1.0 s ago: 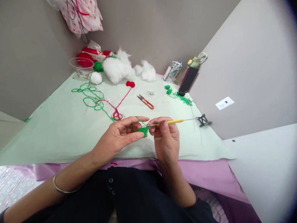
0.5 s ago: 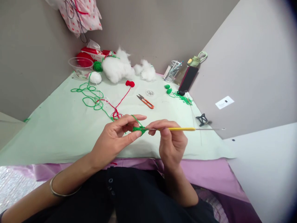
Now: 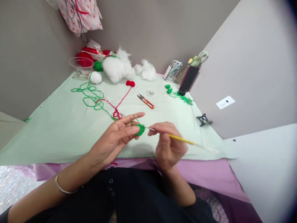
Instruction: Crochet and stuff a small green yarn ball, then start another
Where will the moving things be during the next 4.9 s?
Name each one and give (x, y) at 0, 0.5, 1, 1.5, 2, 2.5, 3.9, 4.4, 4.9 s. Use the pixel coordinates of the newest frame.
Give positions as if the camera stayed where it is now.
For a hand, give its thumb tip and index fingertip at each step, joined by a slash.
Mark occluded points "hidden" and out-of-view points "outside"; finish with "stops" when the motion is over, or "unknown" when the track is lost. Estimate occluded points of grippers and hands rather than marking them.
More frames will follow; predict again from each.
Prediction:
yellow-handled crochet hook: (176, 138) (174, 131) (172, 129) (176, 125) (150, 158) (161, 146) (170, 159) (180, 143) (175, 125)
small green crochet piece: (140, 129) (142, 133) (144, 133) (141, 132) (142, 131) (140, 129) (138, 130) (141, 132) (137, 135)
left hand: (143, 128)/(145, 114) (144, 129)/(146, 112) (144, 131)/(148, 118) (143, 131)/(146, 117) (145, 131)/(142, 111) (144, 127)/(141, 108) (137, 131)/(145, 123) (142, 129)/(146, 114) (141, 132)/(149, 116)
right hand: (161, 132)/(152, 128) (160, 128)/(152, 128) (158, 126)/(151, 125) (167, 124)/(157, 126) (143, 138)/(136, 135) (145, 133)/(140, 127) (152, 143)/(145, 137) (161, 136)/(154, 130) (165, 124)/(156, 126)

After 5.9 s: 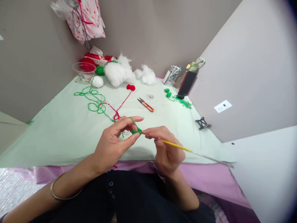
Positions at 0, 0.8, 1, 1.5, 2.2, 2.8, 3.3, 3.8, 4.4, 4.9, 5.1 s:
yellow-handled crochet hook: (174, 144) (171, 135) (162, 151) (171, 127) (178, 132) (159, 166) (165, 154) (170, 132) (171, 125) (172, 132) (171, 137)
small green crochet piece: (137, 131) (141, 133) (140, 136) (143, 136) (142, 135) (139, 131) (145, 138) (142, 135) (139, 137) (146, 139) (147, 140)
left hand: (140, 132)/(143, 121) (145, 132)/(146, 116) (143, 127)/(147, 120) (145, 136)/(148, 120) (144, 135)/(147, 122) (141, 132)/(146, 128) (145, 132)/(148, 118) (146, 135)/(147, 117) (143, 134)/(149, 119) (147, 138)/(144, 110) (147, 140)/(142, 109)
right hand: (157, 138)/(148, 135) (152, 133)/(145, 129) (149, 137)/(145, 132) (162, 126)/(155, 127) (164, 132)/(154, 132) (145, 145)/(139, 140) (149, 141)/(144, 136) (157, 129)/(149, 127) (166, 123)/(161, 126) (159, 131)/(153, 129) (153, 135)/(148, 133)

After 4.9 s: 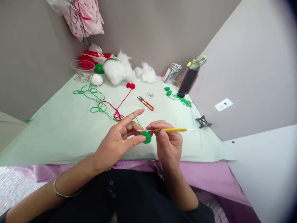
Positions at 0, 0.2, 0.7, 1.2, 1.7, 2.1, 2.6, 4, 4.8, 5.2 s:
yellow-handled crochet hook: (173, 130) (171, 136) (176, 126) (154, 168) (170, 144) (177, 130) (173, 126) (172, 134) (170, 131) (174, 124)
left hand: (147, 137)/(144, 109) (147, 139)/(142, 108) (145, 133)/(141, 110) (147, 135)/(143, 113) (146, 133)/(144, 112) (144, 129)/(147, 119) (146, 137)/(147, 120) (147, 133)/(147, 114) (147, 138)/(145, 110) (145, 136)/(145, 116)
right hand: (159, 129)/(153, 127) (153, 134)/(148, 132) (164, 126)/(157, 128) (146, 141)/(139, 138) (149, 135)/(145, 129) (163, 129)/(156, 128) (163, 125)/(156, 128) (155, 132)/(149, 131) (156, 130)/(150, 131) (165, 124)/(158, 129)

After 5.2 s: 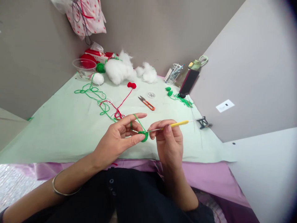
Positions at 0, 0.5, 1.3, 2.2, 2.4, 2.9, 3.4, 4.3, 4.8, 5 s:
yellow-handled crochet hook: (175, 125) (165, 163) (178, 130) (179, 138) (175, 155) (173, 150) (182, 137) (172, 128) (178, 130) (177, 146)
small green crochet piece: (144, 136) (146, 142) (142, 134) (141, 134) (139, 132) (139, 131) (139, 133) (144, 136) (142, 137) (141, 136)
left hand: (146, 135)/(146, 115) (148, 135)/(150, 120) (145, 130)/(150, 121) (145, 134)/(146, 119) (143, 133)/(143, 115) (143, 132)/(145, 120) (144, 130)/(145, 115) (144, 135)/(149, 119) (145, 136)/(148, 122) (144, 134)/(146, 120)
right hand: (167, 124)/(160, 129) (150, 141)/(145, 137) (164, 127)/(158, 127) (161, 135)/(152, 134) (156, 143)/(150, 139) (155, 142)/(147, 138) (166, 132)/(158, 131) (158, 127)/(151, 127) (164, 131)/(155, 131) (156, 141)/(148, 137)

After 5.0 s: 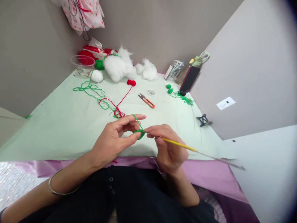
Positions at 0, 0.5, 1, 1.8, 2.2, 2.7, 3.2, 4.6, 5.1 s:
yellow-handled crochet hook: (177, 144) (183, 135) (173, 128) (172, 125) (172, 123) (178, 146) (170, 155) (177, 131) (172, 137)
left hand: (143, 132)/(146, 118) (143, 127)/(147, 115) (145, 129)/(146, 111) (142, 131)/(151, 119) (148, 139)/(149, 119) (140, 134)/(148, 121) (138, 131)/(148, 120) (141, 130)/(147, 115) (146, 131)/(151, 116)
right hand: (155, 138)/(147, 134) (165, 131)/(157, 128) (159, 126)/(151, 126) (162, 124)/(156, 124) (164, 123)/(157, 126) (157, 140)/(149, 136) (148, 143)/(143, 139) (163, 127)/(156, 127) (154, 130)/(148, 128)

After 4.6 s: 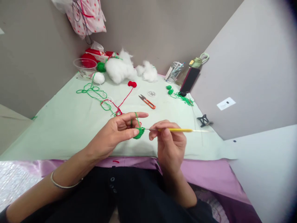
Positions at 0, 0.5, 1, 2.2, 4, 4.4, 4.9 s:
yellow-handled crochet hook: (177, 130) (173, 136) (183, 127) (179, 142) (161, 155) (176, 127) (183, 129)
small green crochet piece: (139, 133) (145, 133) (139, 131) (141, 133) (143, 132) (143, 132) (136, 126)
left hand: (143, 130)/(148, 115) (147, 131)/(152, 117) (143, 125)/(150, 120) (141, 134)/(150, 121) (148, 124)/(151, 114) (146, 131)/(150, 114) (142, 122)/(149, 116)
right hand: (163, 127)/(157, 127) (155, 129)/(150, 127) (172, 125)/(164, 125) (158, 138)/(151, 134) (144, 135)/(144, 130) (161, 125)/(153, 125) (163, 125)/(156, 121)

